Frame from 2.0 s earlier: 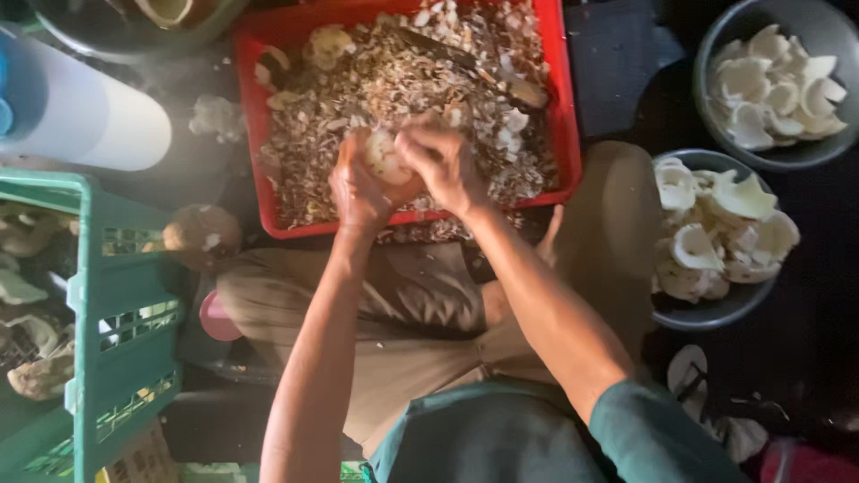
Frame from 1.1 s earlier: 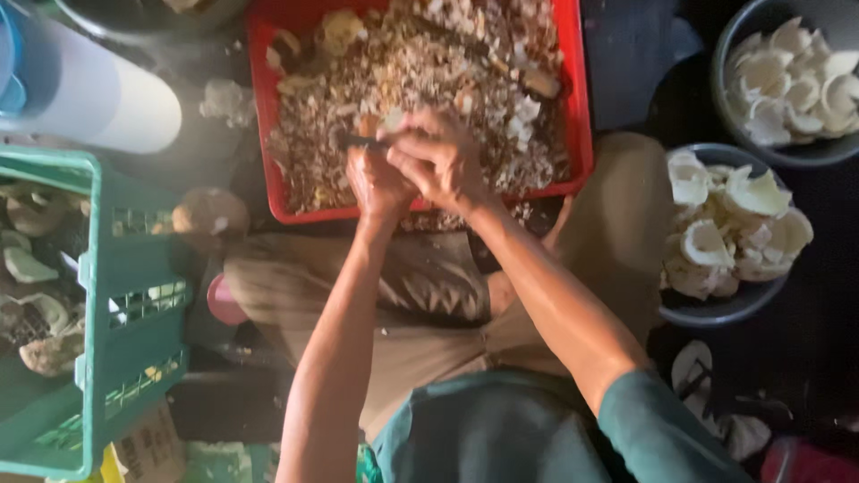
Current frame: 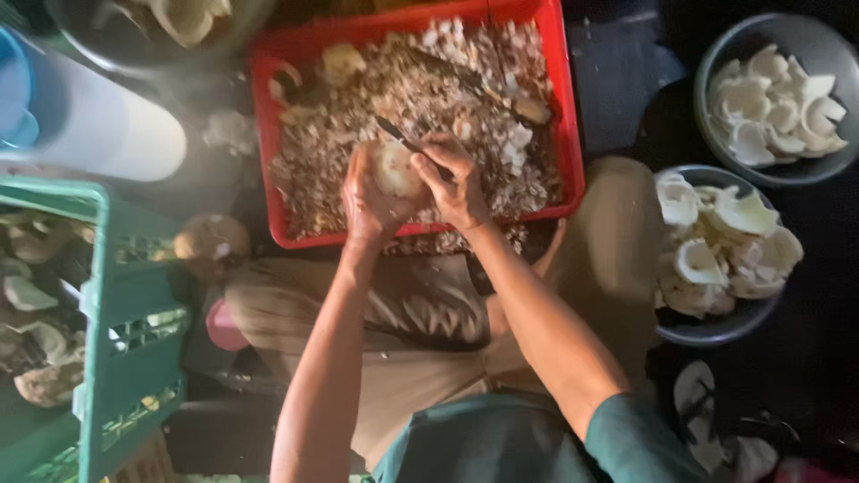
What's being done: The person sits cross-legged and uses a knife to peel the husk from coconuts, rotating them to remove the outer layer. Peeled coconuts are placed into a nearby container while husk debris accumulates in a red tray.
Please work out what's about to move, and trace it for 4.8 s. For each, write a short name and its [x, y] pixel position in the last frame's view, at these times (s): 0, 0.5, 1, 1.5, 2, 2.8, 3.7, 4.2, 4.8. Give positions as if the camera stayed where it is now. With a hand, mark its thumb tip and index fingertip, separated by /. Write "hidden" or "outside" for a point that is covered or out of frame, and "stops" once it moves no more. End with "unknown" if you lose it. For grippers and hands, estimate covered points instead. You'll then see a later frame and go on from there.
partly peeled round coconut: [396, 172] [399, 166] [387, 160] [391, 162] [390, 169] [390, 157] [380, 159] [382, 147] [390, 153]
small dark-bladed peeling knife: [407, 142] [402, 127] [405, 124] [415, 117] [425, 111] hidden [362, 146] [379, 132] [398, 115]
left hand: [421, 173]/[384, 142] [427, 181]/[381, 130] [410, 165]/[365, 121] [419, 175]/[369, 130] [414, 177]/[382, 122] [422, 173]/[372, 120] [426, 174]/[390, 135] [415, 165]/[371, 129] [414, 159]/[366, 128]
right hand: [414, 151]/[412, 144] [401, 134]/[402, 129] [405, 138]/[399, 128] [400, 135]/[398, 132] [441, 130]/[436, 125] [391, 134]/[391, 137] [374, 150]/[370, 142] [388, 137]/[390, 135] [397, 127]/[394, 127]

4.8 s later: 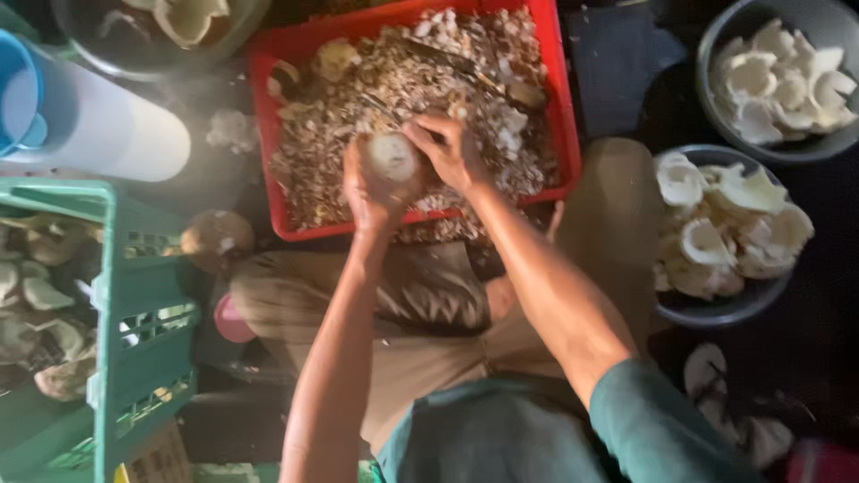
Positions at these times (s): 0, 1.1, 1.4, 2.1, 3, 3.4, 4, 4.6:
partly peeled round coconut: [392, 158] [392, 165] [380, 148] [381, 160] [387, 167] [391, 157] [385, 161] [372, 150]
small dark-bladed peeling knife: [399, 121] [391, 130] [379, 124] [403, 125] [375, 133] [396, 128] [393, 127] [342, 161]
left hand: [415, 163]/[367, 135] [411, 166]/[376, 145] [409, 163]/[381, 146] [414, 172]/[360, 128] [417, 175]/[377, 143] [417, 177]/[371, 141] [421, 169]/[379, 132] [412, 168]/[375, 138]
right hand: [397, 133]/[395, 133] [392, 146]/[393, 147] [389, 145]/[389, 146] [418, 126]/[412, 118] [390, 145]/[390, 144] [404, 144]/[401, 142] [402, 139]/[398, 137] [362, 155]/[360, 147]

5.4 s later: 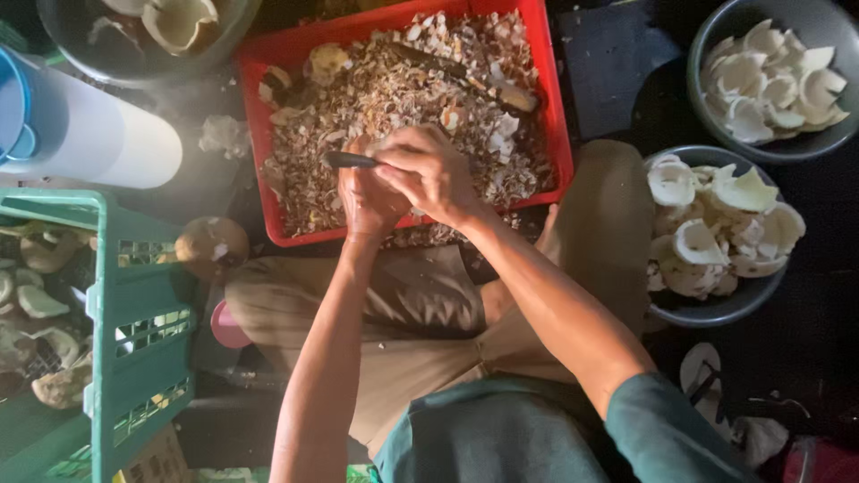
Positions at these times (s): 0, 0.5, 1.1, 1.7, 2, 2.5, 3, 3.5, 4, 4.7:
small dark-bladed peeling knife: [362, 161] [370, 145] [398, 124] [393, 129] [394, 129] [395, 129] [396, 129] [369, 132] [378, 129] [401, 123]
right hand: [388, 166]/[388, 160] [399, 154]/[393, 154] [399, 143]/[396, 142] [383, 144]/[381, 143] [385, 156]/[381, 159] [379, 150]/[374, 153] [416, 135]/[404, 138] [377, 146]/[377, 140] [383, 142]/[388, 148] [418, 140]/[414, 147]

